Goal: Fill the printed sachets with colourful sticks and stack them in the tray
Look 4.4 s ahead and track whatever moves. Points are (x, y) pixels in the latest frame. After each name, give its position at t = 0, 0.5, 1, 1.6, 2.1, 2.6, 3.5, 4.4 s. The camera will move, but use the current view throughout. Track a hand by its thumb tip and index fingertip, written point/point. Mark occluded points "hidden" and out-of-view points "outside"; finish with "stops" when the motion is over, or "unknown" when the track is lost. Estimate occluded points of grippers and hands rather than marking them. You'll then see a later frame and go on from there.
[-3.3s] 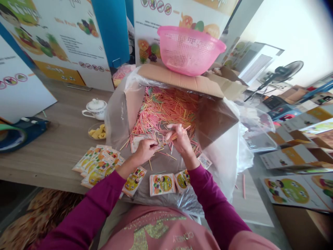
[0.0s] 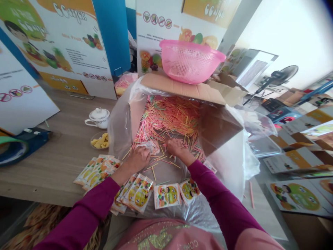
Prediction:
printed fruit sachet: (150, 147) (150, 147) (150, 147) (148, 149) (148, 149) (152, 149) (143, 164) (138, 191)
handful of colourful sticks: (169, 144) (174, 139) (181, 137) (169, 148) (167, 149) (171, 143) hidden hidden
left hand: (148, 154)/(148, 156) (146, 155)/(149, 155) (146, 154)/(146, 157) (141, 153)/(142, 157) (142, 153)/(142, 158) (156, 155)/(151, 157) (151, 159)/(151, 161) (132, 192)/(136, 178)
right hand: (168, 146)/(165, 142) (171, 138)/(169, 140) (177, 133)/(180, 135) (163, 146)/(171, 152) (160, 149)/(165, 153) (178, 131)/(163, 139) (149, 167)/(141, 150) (163, 140)/(162, 145)

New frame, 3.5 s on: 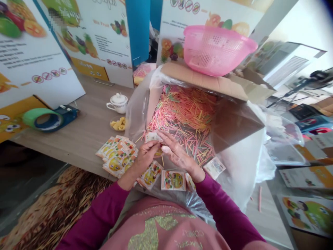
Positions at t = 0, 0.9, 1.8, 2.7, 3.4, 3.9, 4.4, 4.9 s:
printed fruit sachet: (155, 147) (146, 171) (144, 174) stops
printed fruit sachet: (152, 138) (152, 138) (152, 138) (152, 138) (152, 138) (152, 138) (161, 136) (161, 136)
handful of colourful sticks: hidden hidden (159, 120) (160, 121) (174, 125) (175, 126) (177, 132) (181, 136)
left hand: (162, 143)/(162, 146) (141, 170)/(146, 160) (155, 145)/(156, 145) (155, 146)/(157, 145) (155, 145)/(155, 145) (154, 139)/(156, 138) stops
right hand: (161, 149)/(154, 133) (173, 130)/(172, 135) (156, 122)/(156, 120) (157, 124)/(157, 123) (177, 130)/(170, 128) (171, 125)/(172, 126) (176, 132)/(170, 129) (175, 135)/(176, 133)

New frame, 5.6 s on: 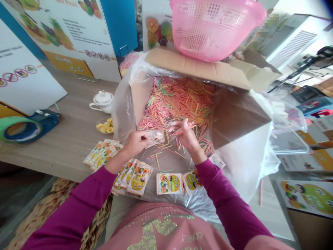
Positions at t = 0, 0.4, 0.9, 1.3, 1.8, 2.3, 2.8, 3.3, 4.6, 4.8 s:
printed fruit sachet: (154, 137) (154, 138) (155, 156) (144, 183) stops
handful of colourful sticks: (182, 128) (168, 136) hidden hidden hidden hidden hidden hidden hidden hidden
handful of colourful sticks: hidden hidden hidden hidden (160, 118) (177, 124) (188, 122) (179, 130) (171, 128) (171, 130)
left hand: (151, 141)/(148, 143) (164, 145)/(159, 145) (161, 159)/(162, 157) (145, 167)/(151, 161) (152, 144)/(155, 145) (152, 140)/(153, 144) (147, 143)/(150, 145) (148, 141)/(151, 142) (156, 141)/(150, 147) (156, 143)/(152, 147)
right hand: (185, 116)/(169, 126) (166, 130)/(152, 136) (158, 136)/(147, 138) (154, 122)/(152, 121) (156, 119)/(154, 113) (169, 121)/(168, 124) (182, 114)/(179, 118) (169, 126)/(170, 128) (173, 113)/(159, 117) (177, 115)/(163, 119)

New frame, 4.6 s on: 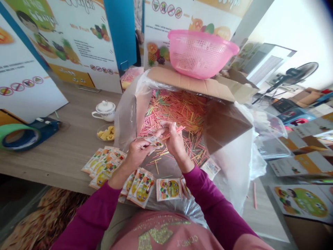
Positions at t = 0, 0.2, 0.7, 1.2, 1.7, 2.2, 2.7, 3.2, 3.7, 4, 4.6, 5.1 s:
bunch of filled printed sachets: (106, 167) (106, 167) (106, 167) (106, 167) (106, 167) (106, 167) (118, 184) (114, 178) (113, 182) (102, 197) (118, 179) (110, 184)
printed fruit sachet: (153, 142) (151, 143) (150, 143) (147, 144) (151, 146) (146, 174) (118, 171) hidden hidden hidden hidden hidden
handful of colourful sticks: (172, 134) (172, 136) (165, 140) (157, 143) hidden hidden hidden hidden hidden hidden hidden hidden
left hand: (157, 146)/(152, 152) (158, 149)/(153, 152) (159, 150)/(155, 153) (159, 149)/(154, 153) (162, 150)/(159, 151) (153, 172)/(155, 172) (125, 165)/(127, 159) (114, 168)/(108, 166) (116, 189)/(109, 170) (114, 204)/(99, 187) (120, 191)/(118, 167) (113, 186)/(117, 167)
right hand: (173, 121)/(161, 124) (177, 122)/(164, 126) (164, 130)/(150, 136) (157, 138)/(145, 136) (156, 142)/(149, 146) (157, 159)/(153, 157) (148, 201)/(144, 197) (133, 188)/(129, 179) (125, 190)/(131, 160) (116, 211)/(114, 189) (132, 192)/(123, 165) (119, 198)/(114, 166)

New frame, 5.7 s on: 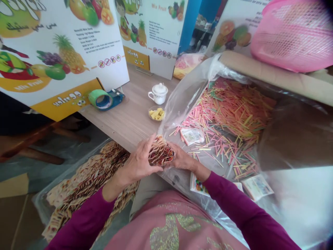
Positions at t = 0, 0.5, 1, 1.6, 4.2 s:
bunch of filled printed sachets: (161, 152) (165, 152) (166, 157) (88, 155) hidden
white porcelain cup lid: (160, 89) (160, 89) (160, 89) (160, 89) (139, 95)
left hand: (161, 167)/(157, 133) (164, 164)/(163, 136) (172, 162)/(170, 145) (96, 156)/(90, 151) (138, 90)/(136, 99)
right hand: (162, 171)/(157, 141) (161, 166)/(158, 150) (161, 164)/(161, 147) (165, 159)/(164, 144) (199, 172)/(198, 178)

